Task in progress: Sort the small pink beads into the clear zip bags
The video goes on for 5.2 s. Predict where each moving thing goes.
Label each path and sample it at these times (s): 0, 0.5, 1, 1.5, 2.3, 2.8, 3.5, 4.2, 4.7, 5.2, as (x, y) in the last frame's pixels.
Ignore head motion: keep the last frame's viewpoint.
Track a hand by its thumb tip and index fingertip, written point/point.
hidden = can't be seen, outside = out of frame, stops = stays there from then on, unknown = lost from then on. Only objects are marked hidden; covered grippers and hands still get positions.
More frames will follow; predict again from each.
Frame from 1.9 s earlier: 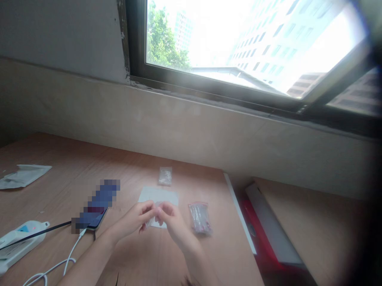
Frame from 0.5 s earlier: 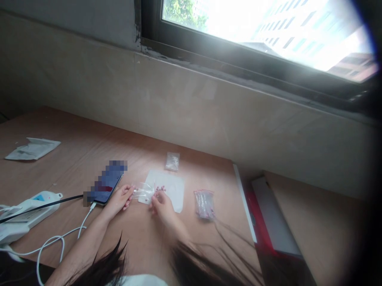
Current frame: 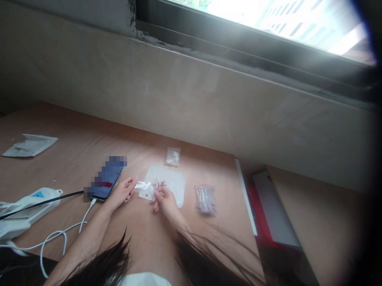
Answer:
small clear zip bag: (145, 190) (150, 184) (153, 184) (163, 189) (163, 201) (161, 203) (163, 202) (174, 155) stops
left hand: (137, 180)/(137, 185) (146, 177)/(143, 182) (148, 178)/(145, 184) (154, 186)/(155, 182) (160, 188)/(160, 192) (162, 190)/(158, 197) (160, 187)/(158, 190) (142, 182)/(145, 185) stops
right hand: (155, 191)/(156, 194) (156, 191)/(157, 193) (157, 192)/(158, 193) (176, 192)/(172, 188) (174, 191)/(174, 195) (168, 190)/(168, 192) (170, 188)/(170, 192) (179, 155)/(178, 156) (205, 178)/(207, 174) (219, 199)/(215, 196)

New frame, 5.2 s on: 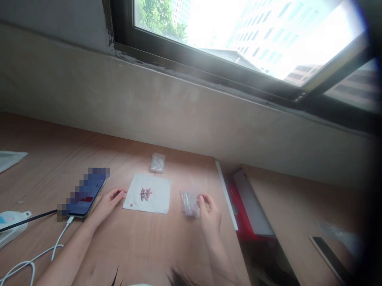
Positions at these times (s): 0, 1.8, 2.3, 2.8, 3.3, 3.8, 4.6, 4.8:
small clear zip bag: (190, 203) (148, 202) (131, 198) (126, 198) (130, 197) (134, 194) (132, 193) (131, 197)
left hand: (127, 192)/(129, 192) (137, 201)/(135, 206) (123, 193)/(121, 200) (117, 194)/(116, 199) (124, 190)/(122, 194) (127, 187)/(123, 193) (131, 186)/(130, 191) (132, 190)/(130, 192)
right hand: (199, 198)/(196, 196) (152, 201)/(149, 197) (144, 194)/(146, 196) (141, 201)/(141, 203) (142, 200)/(144, 202) (143, 200)/(145, 201) (139, 200)/(142, 201) (140, 202)/(142, 203)

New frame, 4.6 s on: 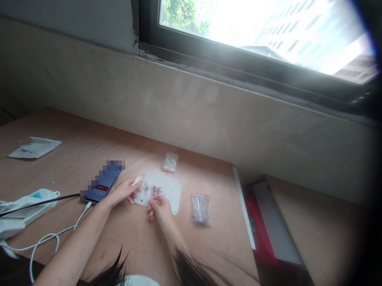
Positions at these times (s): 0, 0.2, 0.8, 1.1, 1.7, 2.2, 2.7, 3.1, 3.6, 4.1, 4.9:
small clear zip bag: (143, 190) (142, 194) (144, 194) (145, 194) (147, 193) (153, 193) (158, 200) (156, 200) (156, 203) (155, 208) (152, 203)
left hand: (143, 183)/(142, 187) (144, 187)/(142, 188) (145, 187)/(142, 189) (146, 186)/(144, 187) (150, 184)/(147, 188) (149, 186)/(149, 185) (154, 192)/(154, 196) (151, 190)/(151, 193) (154, 194)/(154, 198) (160, 196)/(160, 202) (150, 185)/(149, 191)
right hand: (150, 198)/(152, 199) (150, 200)/(152, 201) (152, 199)/(153, 200) (153, 199)/(153, 200) (153, 196)/(153, 199) (157, 195)/(159, 197) (167, 194)/(169, 189) (166, 193)/(167, 197) (164, 194)/(165, 198) (162, 195)/(162, 199) (157, 205)/(156, 208)

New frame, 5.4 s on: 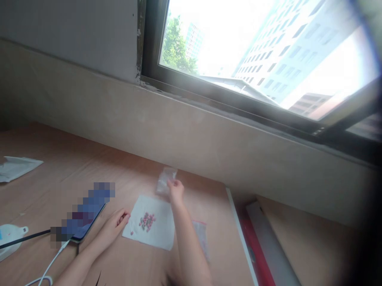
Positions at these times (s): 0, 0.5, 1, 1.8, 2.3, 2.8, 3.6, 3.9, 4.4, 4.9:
small clear zip bag: (201, 237) (201, 237) (201, 237) (195, 240) (197, 244) (195, 249) (149, 236) (146, 241) (149, 235) (142, 227)
left hand: (130, 216)/(131, 218) (129, 217)/(131, 219) (129, 217)/(130, 220) (129, 218)/(130, 220) (130, 220)/(130, 222) (134, 212)/(135, 213) (152, 236)/(146, 241) (151, 233)/(147, 243) (148, 230)/(140, 239) (133, 222)/(132, 235)
right hand: (169, 181)/(171, 180) (164, 178)/(167, 173) (159, 187)/(158, 179) (199, 244)/(197, 239) (206, 241)/(204, 242) (206, 235)/(199, 234) (153, 231)/(150, 241) (153, 232)/(153, 242) (154, 227)/(150, 229) (152, 225)/(148, 218)

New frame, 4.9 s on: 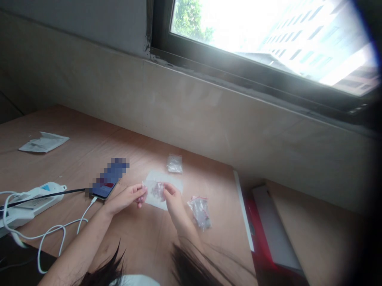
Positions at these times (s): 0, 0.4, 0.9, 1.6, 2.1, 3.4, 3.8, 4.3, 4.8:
small clear zip bag: (155, 191) (145, 189) (145, 190) (150, 188) (155, 206) (157, 209) (161, 193) (175, 161) (175, 163)
left hand: (147, 186)/(147, 197) (140, 184)/(136, 191) (138, 183)/(135, 191) (140, 178)/(137, 191) (157, 190)/(156, 196) (157, 190)/(154, 199) (144, 182)/(147, 187) (139, 186)/(139, 192) (139, 188)/(139, 192)
right hand: (164, 191)/(159, 186) (154, 191)/(155, 194) (155, 193)/(156, 195) (163, 189)/(162, 191) (170, 194)/(167, 192) (163, 189)/(165, 194) (167, 189)/(167, 191) (179, 162)/(182, 160) (202, 214)/(203, 210)

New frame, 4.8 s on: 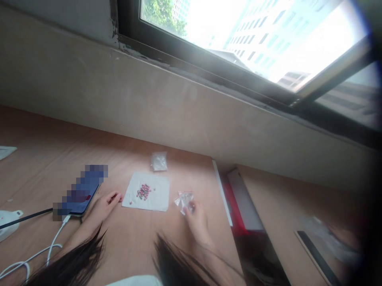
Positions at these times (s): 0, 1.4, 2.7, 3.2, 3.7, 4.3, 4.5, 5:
small clear zip bag: (184, 202) (149, 205) (144, 199) (132, 197) (131, 198) (132, 199) (134, 199) (136, 198)
left hand: (122, 195)/(123, 199) (146, 200)/(144, 207) (132, 196)/(135, 202) (125, 195)/(121, 200) (124, 193)/(124, 200) (126, 189)/(124, 197) (127, 192)/(125, 199) (129, 196)/(129, 203)
right hand: (189, 206)/(190, 202) (157, 194)/(158, 194) (147, 200)/(145, 200) (144, 199)/(145, 201) (144, 199)/(145, 200) (144, 200)/(145, 202) (144, 200)/(145, 201) (150, 196)/(149, 196)

